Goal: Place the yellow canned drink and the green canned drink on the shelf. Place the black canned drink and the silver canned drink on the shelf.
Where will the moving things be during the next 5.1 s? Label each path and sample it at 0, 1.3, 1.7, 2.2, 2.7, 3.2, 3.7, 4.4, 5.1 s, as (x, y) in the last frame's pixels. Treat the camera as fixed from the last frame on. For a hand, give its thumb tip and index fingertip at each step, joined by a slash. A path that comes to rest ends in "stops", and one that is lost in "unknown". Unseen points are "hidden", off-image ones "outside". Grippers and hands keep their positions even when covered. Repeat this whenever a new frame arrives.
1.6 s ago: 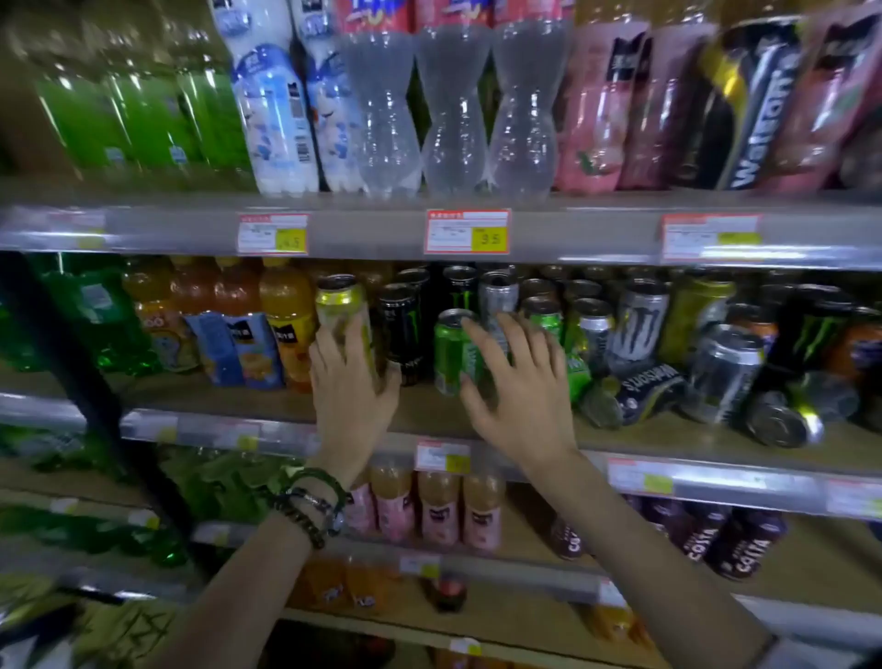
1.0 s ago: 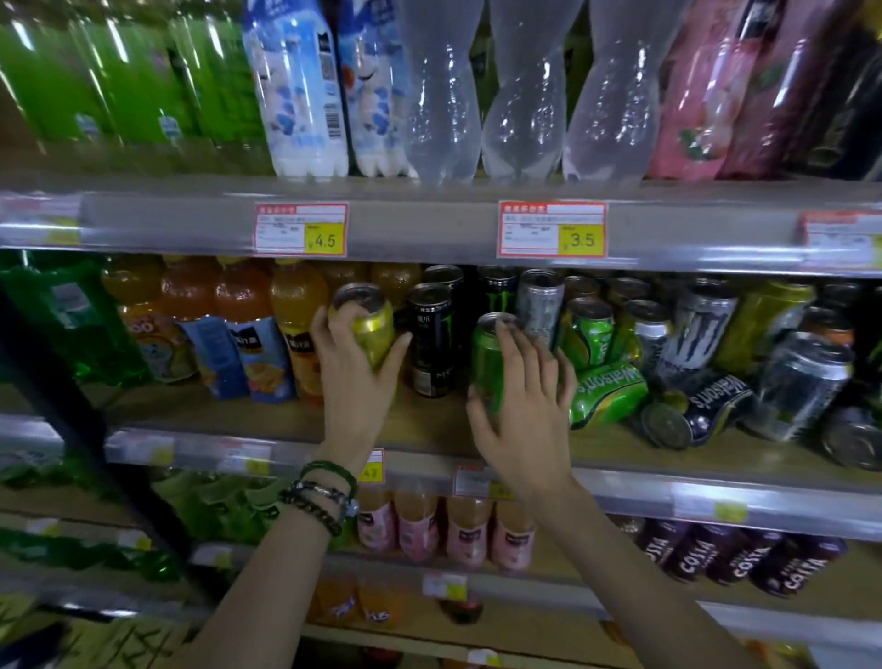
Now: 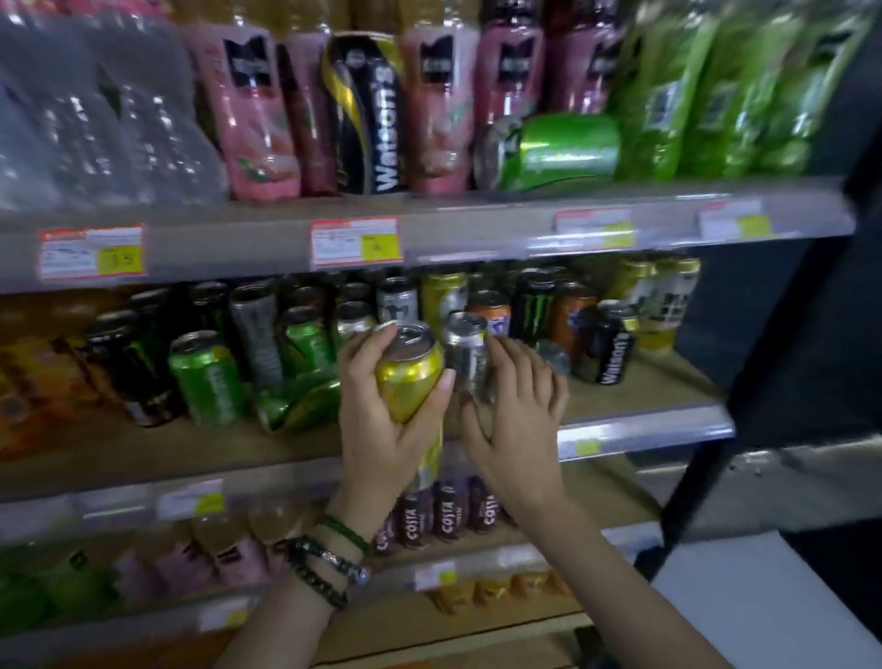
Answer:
tall yellow peach juice can: (409, 393) (719, 313) (707, 312) (679, 326) stops
black Watson's can: (606, 343) (606, 343) (606, 343) (606, 343) (606, 343) (607, 339) (622, 346) (459, 373) (200, 397)
green Watson's can: (299, 401) (299, 401) (299, 401) (299, 401) (299, 401) (299, 401) (299, 401) (299, 401) (277, 400)
left hand: (442, 371)/(391, 324) (753, 303)/(707, 279) (735, 333)/(686, 276) (702, 379)/(653, 335) (713, 364)/(655, 330) (638, 354)/(607, 310) (659, 358)/(626, 316) (500, 377)/(441, 330) (241, 403)/(157, 364)
right hand: (470, 395)/(492, 340) (777, 343)/(795, 309) (784, 350)/(805, 313) (788, 356)/(803, 318) (783, 357)/(794, 321) (765, 365)/(781, 322) (697, 373)/(697, 332) (516, 399)/(515, 357) (315, 437)/(273, 401)

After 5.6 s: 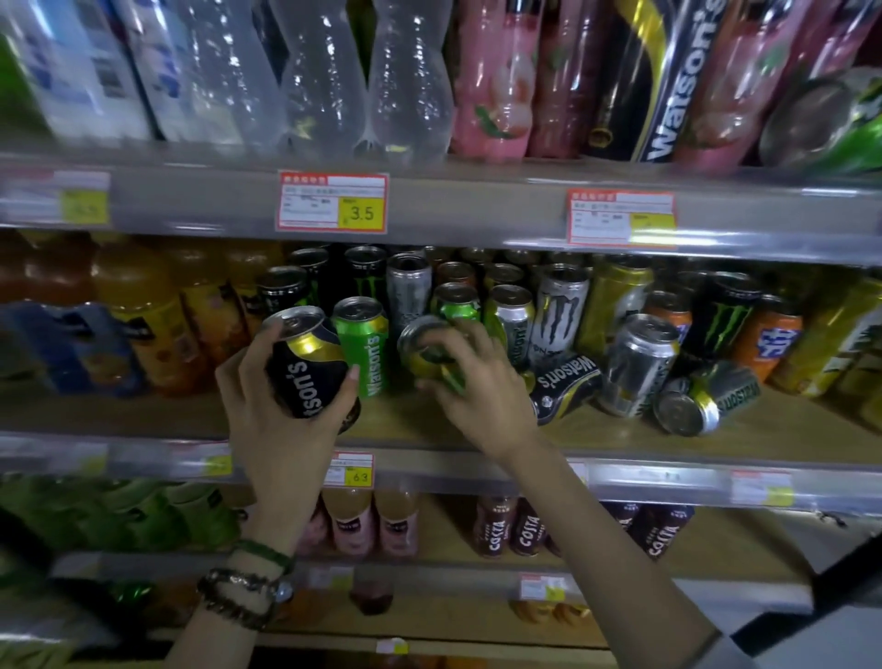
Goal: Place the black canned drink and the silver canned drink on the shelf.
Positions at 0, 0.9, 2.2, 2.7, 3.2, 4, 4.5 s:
black Watson's can: (311, 370) (364, 389) (467, 392) (444, 403) (475, 386) (509, 359) (514, 344)
green Watson's can: (434, 353) (405, 368) stops
silver Watson's can: (510, 324) (510, 324) (510, 324) (509, 334) (534, 368) (618, 402) (617, 405)
left hand: (355, 376)/(277, 330) (412, 399)/(335, 343) (512, 404)/(443, 350) (488, 412)/(419, 357) (518, 398)/(456, 343) (541, 393)/(501, 322) (502, 401)/(499, 309)
right hand: (425, 386)/(423, 343) (519, 416)/(487, 366) (501, 390)/(512, 308) (516, 376)/(510, 321) (507, 379)/(532, 343) (612, 381)/(637, 354) (610, 380)/(631, 356)

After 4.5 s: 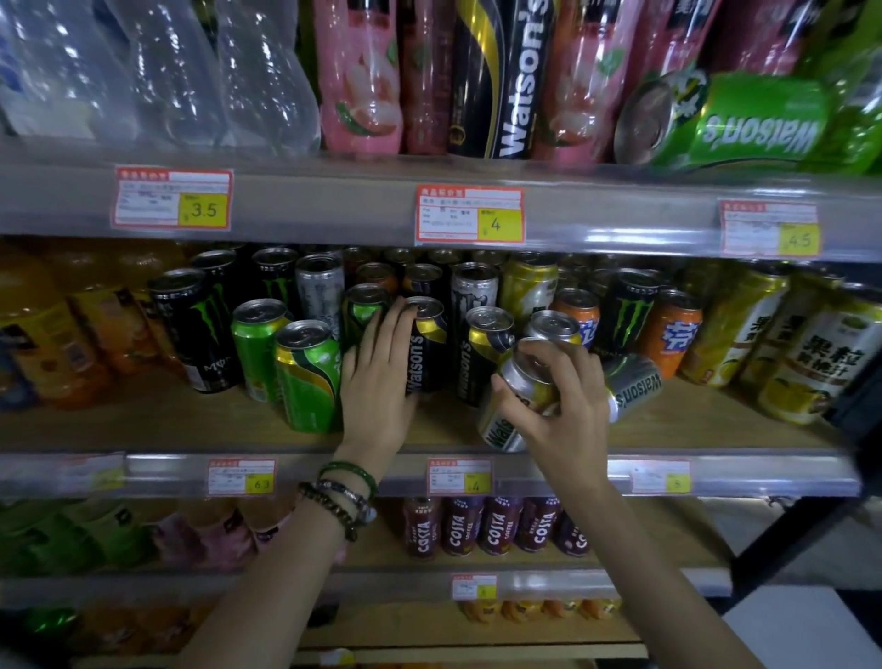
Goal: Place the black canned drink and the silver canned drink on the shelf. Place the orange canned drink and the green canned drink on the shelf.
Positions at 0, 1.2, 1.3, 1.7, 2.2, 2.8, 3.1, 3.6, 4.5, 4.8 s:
black Watson's can: (426, 343) (428, 325) stops
silver Watson's can: (518, 400) (653, 407) (687, 405) (757, 401) (742, 392) (774, 394) (797, 395) (811, 398) (709, 372) (703, 372)
silver Watson's can: (630, 382) (630, 382) (630, 382) (633, 391) (634, 364) (625, 362) stops
orange Fanta can: (670, 332) (670, 332) (670, 332) (670, 332) (670, 332) (670, 332) (669, 303) (703, 356) (637, 397) (613, 393)
left hand: (417, 401)/(406, 308) (554, 352)/(547, 328) (591, 363)/(585, 340) (617, 435)/(612, 380) (659, 378)/(637, 336) (686, 361)/(682, 315) (721, 357)/(699, 313) (725, 380)/(727, 345) (704, 381)/(650, 325) (676, 377)/(632, 334)
right hand: (500, 376)/(524, 351) (645, 371)/(662, 351) (680, 370)/(695, 350) (743, 372)/(757, 351) (732, 360)/(738, 343) (761, 360)/(769, 343) (786, 367)/(795, 351) (799, 373)/(807, 352) (703, 361)/(708, 329) (698, 412)/(732, 341)

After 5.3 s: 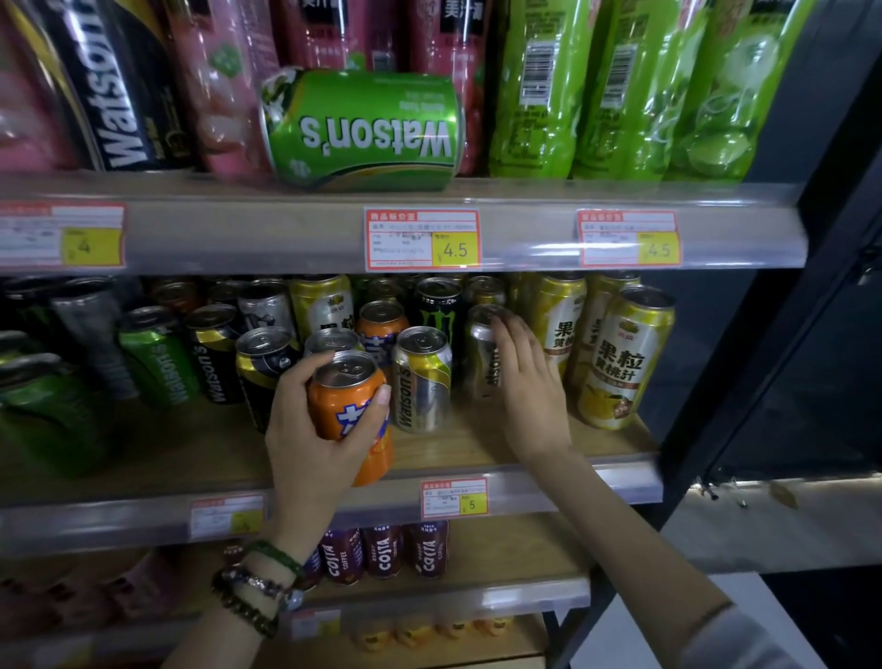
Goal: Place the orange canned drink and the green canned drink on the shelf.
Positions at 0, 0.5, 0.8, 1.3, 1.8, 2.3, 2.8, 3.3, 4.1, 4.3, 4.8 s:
black Watson's can: (267, 375) (267, 375) (267, 375) (267, 375) (267, 375) (267, 375) (267, 375) (267, 375) (267, 375) (276, 372) (203, 379)
orange Fanta can: (350, 415) (307, 419) (223, 424) (22, 451) outside outside (135, 398) (151, 386) (118, 343) stops
green Watson's can: (158, 356) (158, 356) (158, 356) (158, 356) (157, 356) (182, 404) (264, 413) (249, 415) (295, 409) (334, 406) (360, 406)
left hand: (383, 400)/(337, 358) (340, 399)/(287, 363) (254, 398)/(206, 367) (64, 411)/(22, 383) outside (45, 416)/outside (170, 377)/(155, 348) (147, 447)/(140, 357) (205, 366)/(205, 320) (290, 392)/(268, 339) (217, 393)/(173, 342)
right hand: (510, 403)/(501, 324) (502, 387)/(497, 313) (433, 357)/(425, 305) (166, 424)/(137, 357) (154, 407)/(140, 348) (129, 428)/(167, 393) (212, 423)/(266, 380) (198, 426)/(248, 379) (248, 409)/(308, 372) (293, 404)/(353, 373) (322, 401)/(376, 372)

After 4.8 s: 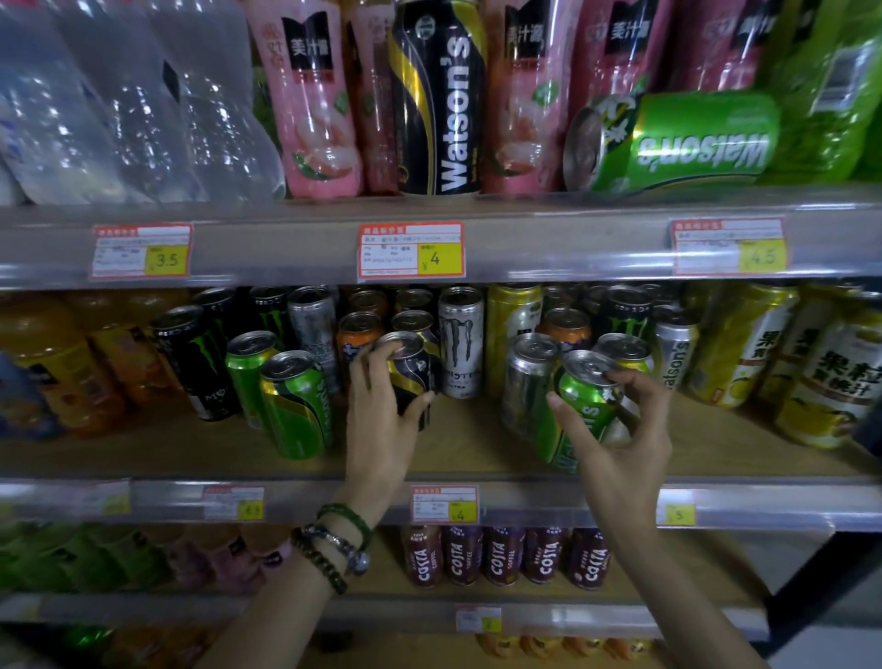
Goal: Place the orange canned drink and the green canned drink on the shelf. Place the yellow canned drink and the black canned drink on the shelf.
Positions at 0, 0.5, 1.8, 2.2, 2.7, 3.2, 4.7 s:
black Watson's can: (408, 378) (382, 385) stops
green Watson's can: (576, 408) (598, 407) (627, 419) (639, 426) (638, 420) (542, 394) hidden
tall yellow peach juice can: (513, 328) (513, 328) (513, 328) (522, 318) (538, 345) (448, 404) (543, 414)
left hand: (431, 391)/(399, 344) (456, 387)/(440, 335) (507, 380)/(504, 307) (539, 365)/(518, 314) (547, 370)/(549, 329) (475, 372)/(418, 322) (583, 392)/(531, 331)
right hand: (555, 401)/(608, 375) (576, 396)/(632, 372) (610, 405)/(660, 377) (622, 411)/(673, 385) (623, 408)/(674, 386) (516, 389)/(560, 360) (614, 378)/(623, 342)

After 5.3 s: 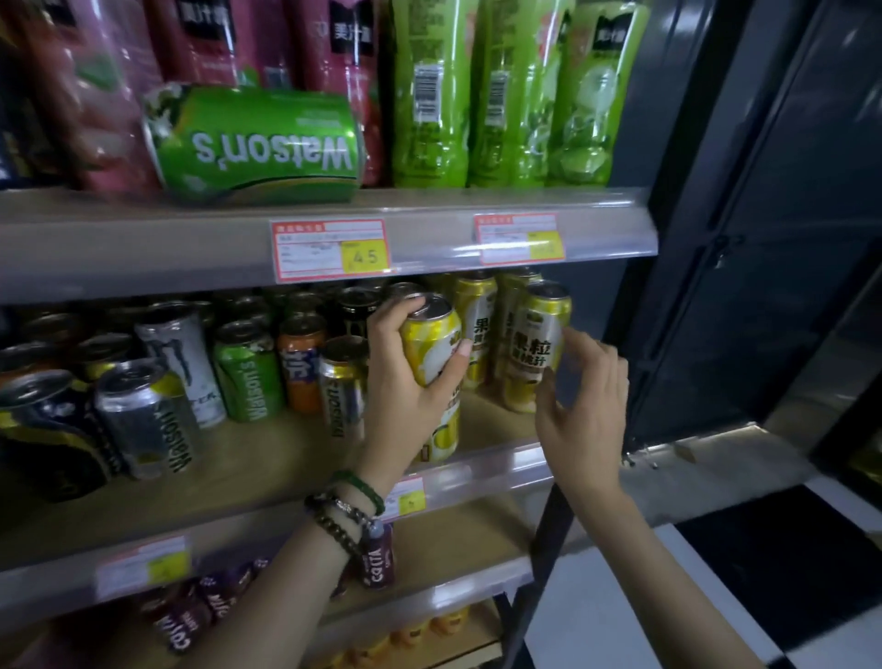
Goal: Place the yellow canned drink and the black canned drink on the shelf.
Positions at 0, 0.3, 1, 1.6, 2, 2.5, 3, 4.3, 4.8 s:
silver Watson's can: (345, 386) (345, 386) (345, 386) (345, 386) (337, 387) (326, 388) (262, 408) (349, 386) (366, 352)
tall yellow peach juice can: (433, 375) (477, 364) (473, 358) (485, 354) (480, 343) stops
black Monster can: (358, 312) (358, 312) (358, 312) (358, 312) (358, 312) (358, 312) (355, 334) (438, 392) (440, 393)
left hand: (463, 348)/(422, 299) (502, 342)/(472, 299) (489, 412)/(437, 382) (484, 401)/(447, 361) (405, 384)/(372, 345) (363, 407)/(316, 357) (302, 428)/(251, 375) (355, 433)/(343, 344) (358, 396)/(352, 324)
right hand: (550, 383)/(563, 337) (581, 371)/(598, 345) (518, 401)/(558, 343) (520, 395)/(563, 340) (502, 418)/(544, 353) (407, 428)/(419, 364) (355, 365)/(367, 295) (424, 404)/(473, 384) (427, 405)/(476, 383)

